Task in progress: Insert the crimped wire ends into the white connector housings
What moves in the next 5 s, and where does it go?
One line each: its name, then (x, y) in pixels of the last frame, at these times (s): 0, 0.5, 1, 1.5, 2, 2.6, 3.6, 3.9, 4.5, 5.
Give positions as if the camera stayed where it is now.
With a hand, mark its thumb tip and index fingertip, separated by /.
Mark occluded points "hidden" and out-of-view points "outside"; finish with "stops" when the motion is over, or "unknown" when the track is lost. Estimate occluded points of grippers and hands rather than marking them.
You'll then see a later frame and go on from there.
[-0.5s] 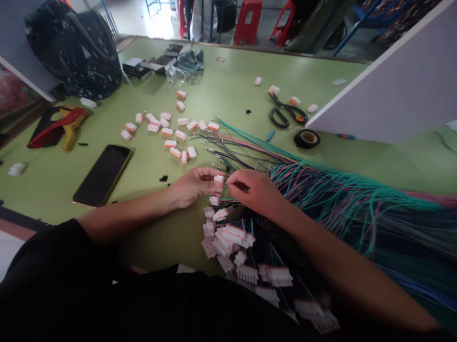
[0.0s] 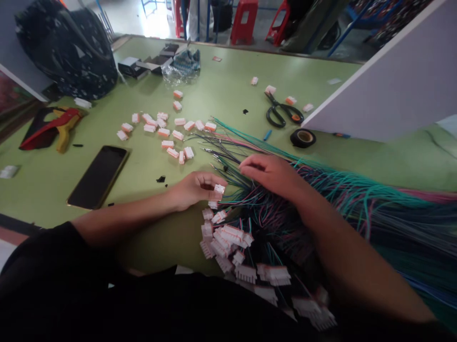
white connector housing: (219, 190) (220, 195) (219, 192) (219, 191) (218, 194) (219, 200) (220, 195) (220, 198) stops
left hand: (225, 198)/(224, 187) (224, 203)/(226, 193) (225, 201)/(224, 189) (225, 201)/(224, 190) (222, 203)/(222, 194) (222, 207)/(226, 200) (221, 202)/(226, 195) (221, 203)/(227, 197) (223, 205)/(230, 201) (223, 205)/(230, 201)
right hand: (240, 171)/(236, 175) (249, 174)/(243, 172) (239, 165)/(236, 163) (245, 165)/(245, 169) (243, 174)/(240, 179) (243, 176)/(240, 182) (254, 172)/(248, 176) (254, 173)/(247, 176) (248, 181)/(240, 178) (248, 181)/(240, 180)

